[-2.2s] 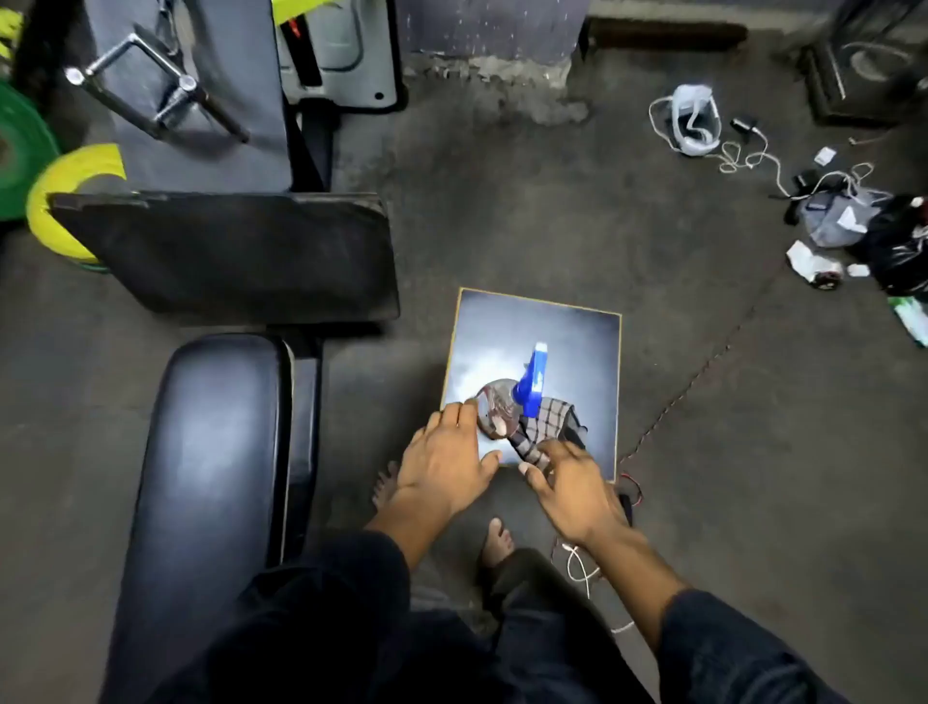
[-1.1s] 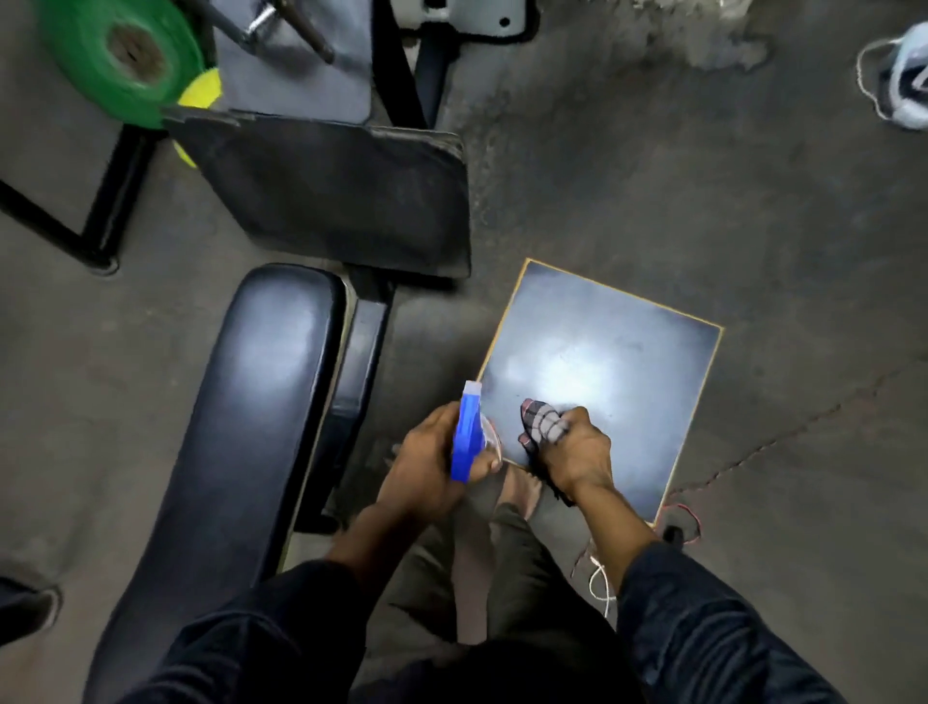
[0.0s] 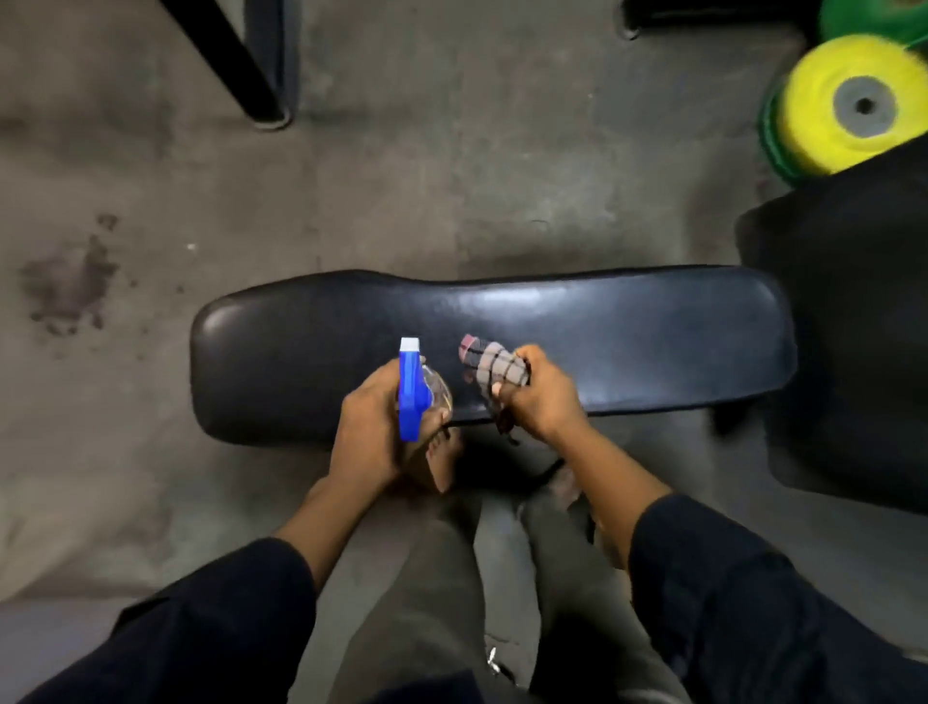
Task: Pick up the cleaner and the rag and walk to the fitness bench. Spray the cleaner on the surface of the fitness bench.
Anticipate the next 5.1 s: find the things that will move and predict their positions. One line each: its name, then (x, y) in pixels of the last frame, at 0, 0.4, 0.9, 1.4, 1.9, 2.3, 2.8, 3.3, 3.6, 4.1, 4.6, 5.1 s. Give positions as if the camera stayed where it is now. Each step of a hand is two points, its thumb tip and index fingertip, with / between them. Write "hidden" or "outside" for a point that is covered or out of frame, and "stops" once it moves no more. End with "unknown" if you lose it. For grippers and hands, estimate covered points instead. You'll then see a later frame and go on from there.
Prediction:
clear spray bottle with blue trigger head: (422, 393) (421, 413) (543, 373) (651, 418) (681, 417) (607, 454) (642, 463) (583, 454) (552, 458) (543, 466) (605, 458) (562, 443)
checkered cloth rag: (494, 367) (461, 350) (465, 349) (465, 349) (465, 349) (465, 349) (465, 349) (465, 349) (465, 349) (465, 349) (465, 349) (489, 352)
left hand: (444, 413)/(432, 388) (445, 423)/(420, 383) (562, 397)/(542, 379) (592, 374)/(591, 334) (599, 333)/(595, 291) (603, 331)/(599, 291) (591, 332)/(588, 292) (589, 322)/(587, 298) (533, 334)/(536, 303) (516, 331)/(510, 302) (515, 333)/(509, 303) (497, 345)/(488, 316)
right hand: (499, 387)/(508, 372) (494, 352)/(486, 327) (560, 394)/(538, 315) (652, 352)/(660, 373) (675, 374)/(677, 400) (607, 425)/(623, 436) (651, 420)/(660, 431) (585, 415)/(593, 434) (548, 425)/(558, 440) (532, 435)/(545, 452) (608, 417)/(614, 435) (544, 409)/(556, 408)

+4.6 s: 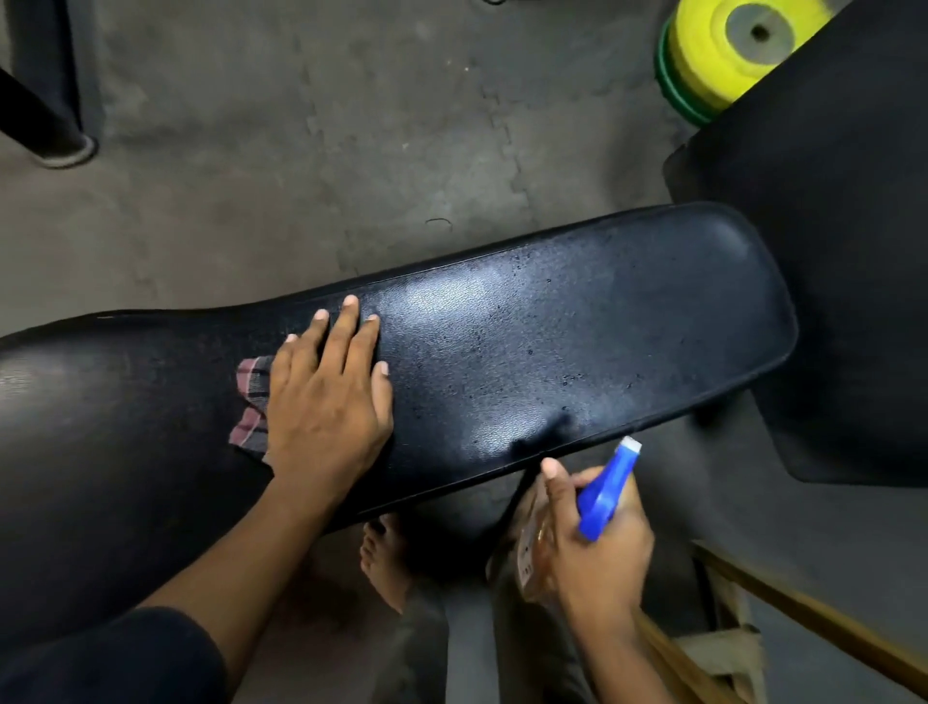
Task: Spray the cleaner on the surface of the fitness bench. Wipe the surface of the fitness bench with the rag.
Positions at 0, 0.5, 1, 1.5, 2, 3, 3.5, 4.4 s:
clear spray bottle with blue trigger head: (573, 523) (499, 518) (378, 428) (229, 343) (225, 340) (160, 395) stops
checkered cloth rag: (258, 406) (335, 401) (264, 501) (238, 524) (231, 523) (548, 371) (693, 281) (750, 236)
left hand: (377, 360)/(361, 313) (349, 387)/(329, 341) (239, 453)/(221, 472) (226, 492)/(205, 524) (267, 499)/(266, 496) (524, 317)/(514, 326) (600, 300)/(598, 254) (598, 298)/(595, 252)
right hand: (556, 471)/(575, 494) (428, 494)/(462, 478) (119, 431)/(207, 392) outside/(6, 288) (77, 412)/(120, 288) (550, 396)/(546, 373) (632, 336)/(646, 286) (706, 258)/(716, 220)

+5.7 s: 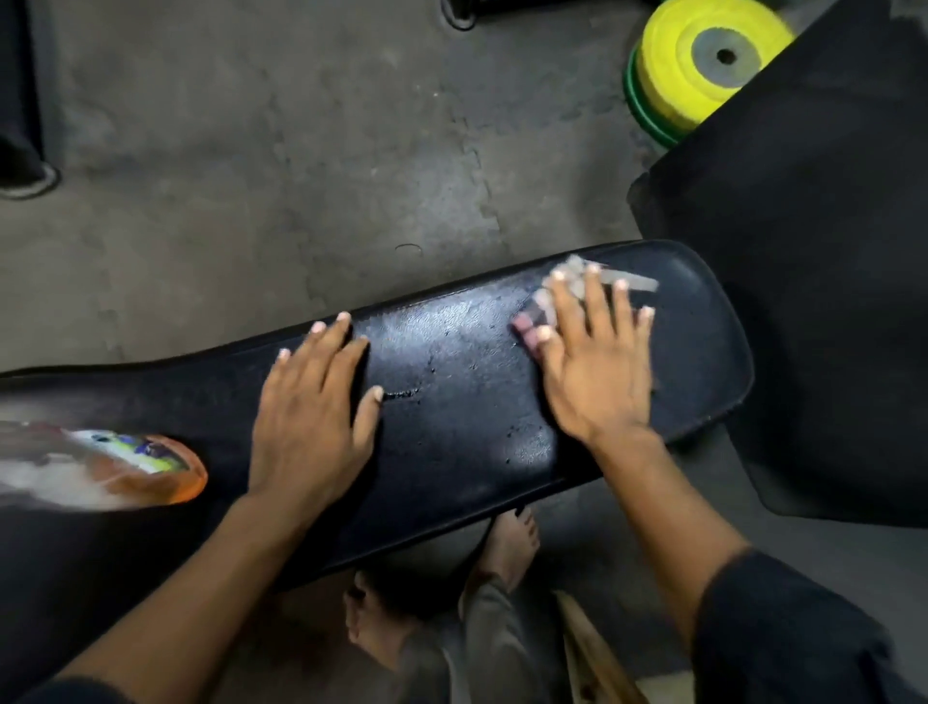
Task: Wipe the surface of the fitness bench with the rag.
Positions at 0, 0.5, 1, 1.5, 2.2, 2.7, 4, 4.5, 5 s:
checkered cloth rag: (580, 308) (551, 341) (507, 404) (442, 431) (426, 445) (314, 439) (293, 473) (314, 430) (351, 432)
left hand: (374, 388)/(354, 338) (358, 388)/(336, 336) (342, 395)/(336, 334) (331, 396)/(338, 339) (316, 485)/(304, 420) (227, 633)/(255, 553) (71, 510)/(29, 458) (86, 503)/(54, 452) (96, 505)/(56, 452)
right hand: (546, 329)/(557, 274) (522, 363)/(544, 307) (483, 457)/(491, 386) (422, 483)/(417, 414) (411, 502)/(401, 434) (287, 506)/(276, 430) (268, 544)/(272, 453) (265, 479)/(300, 404) (301, 462)/(353, 401)

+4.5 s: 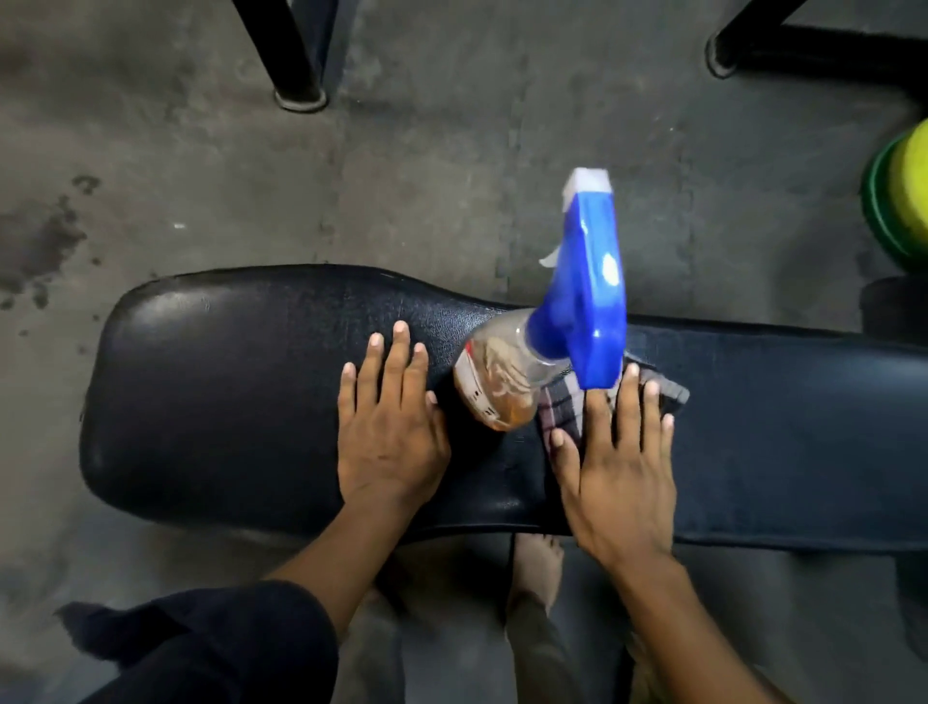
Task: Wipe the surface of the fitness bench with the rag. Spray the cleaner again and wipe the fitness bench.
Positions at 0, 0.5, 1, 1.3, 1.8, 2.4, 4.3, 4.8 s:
clear spray bottle with blue trigger head: (534, 341) (534, 341) (534, 341) (554, 333) (423, 531) (345, 587) (308, 650) (495, 604)
checkered cloth rag: (609, 406) (643, 421) (608, 413) (588, 428) stops
left hand: (426, 393)/(412, 343) (430, 398)/(410, 344) (433, 398)/(413, 345) (434, 399)/(414, 344) (343, 411)/(359, 364) (249, 392)/(253, 345) (258, 417)/(280, 373) (498, 445)/(526, 409)
right hand: (564, 432)/(604, 380) (601, 430)/(649, 396) (581, 426)/(628, 369) (518, 404)/(604, 306) (343, 475)/(363, 419) (265, 547)/(295, 570) (219, 631)/(207, 600) (473, 577)/(510, 558)

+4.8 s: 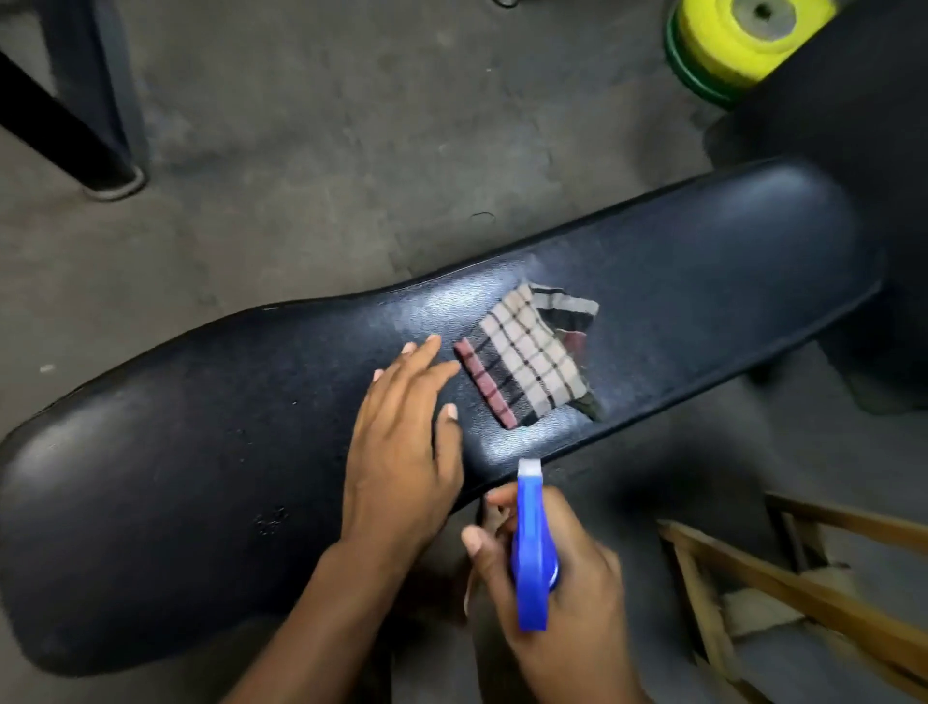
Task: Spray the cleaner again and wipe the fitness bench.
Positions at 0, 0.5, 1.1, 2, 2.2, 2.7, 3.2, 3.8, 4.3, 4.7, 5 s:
clear spray bottle with blue trigger head: (525, 559) (687, 381) (670, 298) (748, 324) stops
checkered cloth rag: (528, 356) (520, 329) (527, 341) (528, 333) (450, 352) (433, 329) (411, 389) (388, 372) (415, 469) (287, 508) (431, 362)
left hand: (441, 411)/(452, 366) (604, 345)/(604, 300) (582, 341)/(570, 298) (373, 382)/(354, 335) (352, 390)/(342, 338) (243, 402)/(226, 351) (148, 449)/(129, 398) (137, 451)/(128, 399) stops
right hand: (467, 538)/(496, 504) (780, 296)/(813, 257) (723, 265)/(778, 230) (473, 320)/(487, 280) (382, 358)/(399, 307) (369, 311)/(394, 259) (348, 386)/(370, 328) (318, 373)/(350, 315) (346, 487)/(373, 420) (202, 558)/(224, 478) (365, 356)/(407, 304)

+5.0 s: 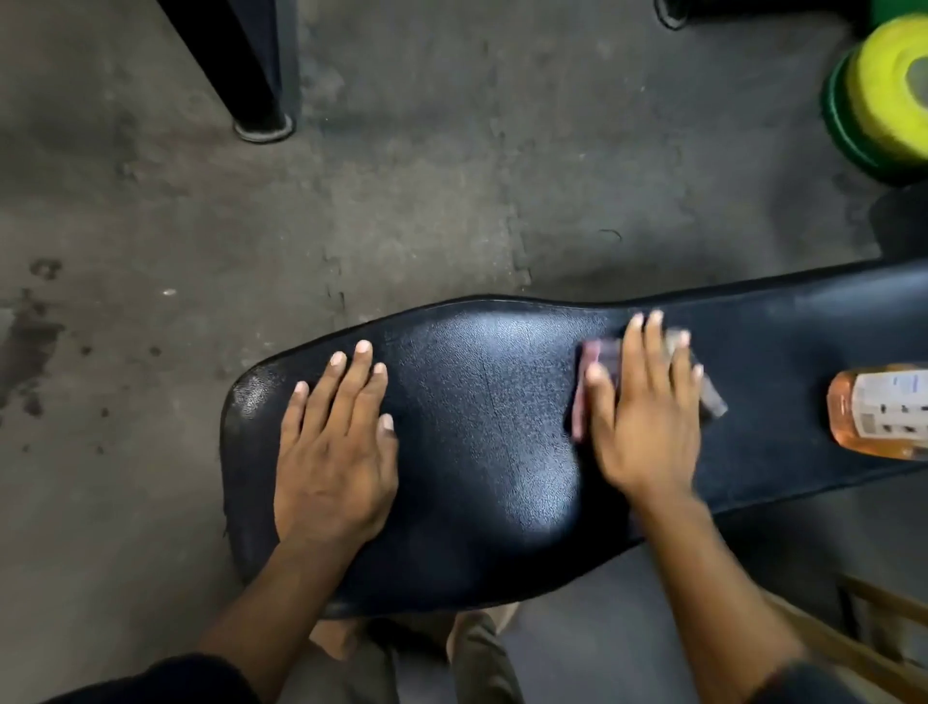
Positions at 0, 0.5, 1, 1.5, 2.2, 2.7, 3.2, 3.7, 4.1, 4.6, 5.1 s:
checkered cloth rag: (641, 385) (532, 403) (454, 368) (406, 372) (298, 391) (251, 371) (313, 363) (397, 424) (405, 569) (363, 557) (546, 528)
left hand: (379, 416)/(370, 363) (382, 416)/(372, 361) (375, 418)/(370, 364) (299, 442)/(287, 388) (276, 493)/(241, 438) (269, 491)/(244, 435) (256, 493)/(238, 433) (254, 491)/(236, 430) (250, 497)/(232, 433) (256, 500)/(234, 439) (256, 500)/(230, 441)
right hand: (599, 369)/(635, 324) (484, 416)/(492, 352) (407, 384)/(409, 331) (360, 396)/(372, 334) (257, 428)/(255, 372) (183, 399)/(215, 376) (261, 392)/(274, 335) (338, 442)/(364, 376) (366, 625)/(354, 552) (310, 606)/(322, 527) (514, 534)/(572, 502)

